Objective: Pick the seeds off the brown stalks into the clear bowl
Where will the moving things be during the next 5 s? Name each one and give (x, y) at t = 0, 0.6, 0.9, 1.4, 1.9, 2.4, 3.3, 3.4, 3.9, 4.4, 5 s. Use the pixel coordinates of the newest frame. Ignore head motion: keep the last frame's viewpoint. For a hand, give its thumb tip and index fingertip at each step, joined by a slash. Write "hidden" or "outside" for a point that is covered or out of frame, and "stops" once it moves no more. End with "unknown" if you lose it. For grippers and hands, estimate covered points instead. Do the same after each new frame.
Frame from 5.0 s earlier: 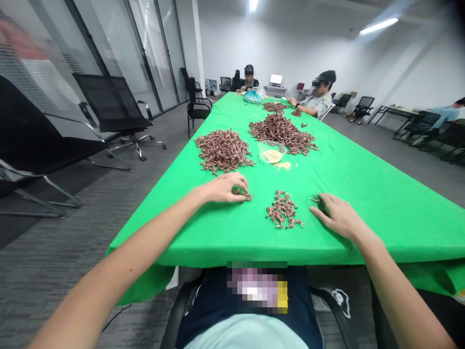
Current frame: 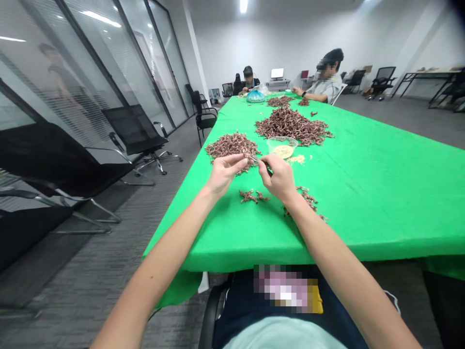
right hand: (259, 164)/(259, 167) (258, 168)/(257, 166) (256, 170)/(258, 169) (258, 166)/(255, 171) (257, 166)/(255, 175) (257, 166)/(255, 178) (260, 166)/(260, 165) stops

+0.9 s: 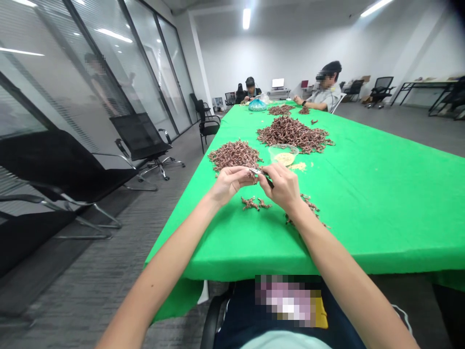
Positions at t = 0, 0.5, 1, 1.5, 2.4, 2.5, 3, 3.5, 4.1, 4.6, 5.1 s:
left hand: (249, 172)/(252, 172) (252, 172)/(252, 166) (252, 173)/(252, 167) (253, 174)/(254, 167) (250, 171)/(248, 164) (251, 172)/(248, 164) (253, 175)/(250, 168) stops

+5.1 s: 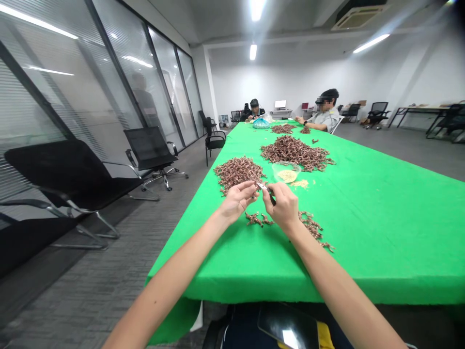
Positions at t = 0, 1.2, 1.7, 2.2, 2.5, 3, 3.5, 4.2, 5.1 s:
left hand: (255, 189)/(255, 184) (257, 190)/(254, 183) (259, 192)/(255, 184) (261, 194)/(256, 184) (256, 187)/(253, 183) (252, 184)/(252, 185) (249, 181)/(252, 185) (249, 181)/(252, 185) (260, 190)/(254, 183)
right hand: (265, 192)/(266, 191) (268, 188)/(266, 192) (265, 190)/(264, 194) (264, 189)/(264, 200) (266, 189)/(266, 196) (264, 192)/(266, 194) (264, 192)/(266, 194) (265, 192)/(266, 194) (266, 188)/(267, 200)

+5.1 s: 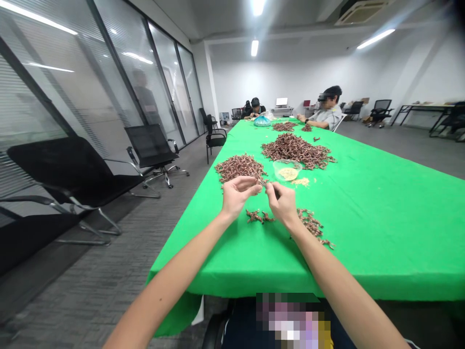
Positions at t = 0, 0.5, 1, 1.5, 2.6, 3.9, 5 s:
black-handled cutting pliers: (274, 189) (274, 189) (277, 189) (282, 187) (296, 181) (274, 190) (273, 189)
left hand: (262, 188)/(256, 180) (262, 188)/(255, 181) (256, 185)/(253, 176) (254, 190)/(253, 177) (258, 196)/(248, 196) (258, 185)/(256, 180) (258, 185)/(257, 179)
right hand: (268, 185)/(268, 198) (268, 185)/(268, 198) (272, 183)/(270, 194) (277, 180)/(273, 191) (295, 172)/(287, 185) (268, 185)/(266, 197) (268, 186)/(266, 190)

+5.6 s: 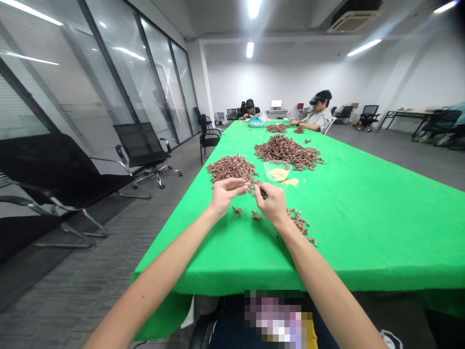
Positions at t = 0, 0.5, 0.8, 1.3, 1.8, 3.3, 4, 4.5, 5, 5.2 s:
black-handled cutting pliers: (262, 191) (267, 189) (274, 234) (274, 328) (271, 322) outside outside (271, 343) (273, 339) (273, 339)
small brown stalk: (250, 187) (245, 190) (241, 191) (244, 197) (246, 199) stops
left hand: (248, 189)/(246, 182) (244, 186)/(242, 182) (242, 187)/(241, 183) (249, 192)/(247, 189) (250, 194)/(248, 190) stops
right hand: (255, 188)/(255, 195) (260, 183)/(259, 189) (265, 237)/(261, 228) (272, 330)/(268, 320) (269, 327)/(264, 316) outside/(269, 340) outside outside/(262, 325) (274, 343)/(264, 319) (273, 343)/(263, 317)

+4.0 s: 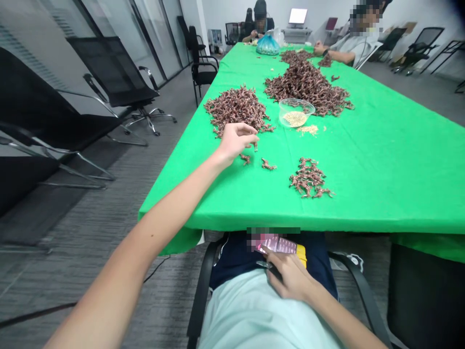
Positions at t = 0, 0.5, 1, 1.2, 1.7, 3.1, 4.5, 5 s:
black-handled cutting pliers: (271, 269) (266, 261) (268, 259) (268, 259) (269, 259) (279, 274) (286, 275) (289, 277)
right hand: (271, 274)/(267, 266) (267, 266)/(259, 251) (269, 262)/(261, 247) (268, 262)/(260, 246) (268, 261)/(260, 246) (279, 277)/(275, 274) (286, 282)/(284, 277) (288, 282)/(287, 278)

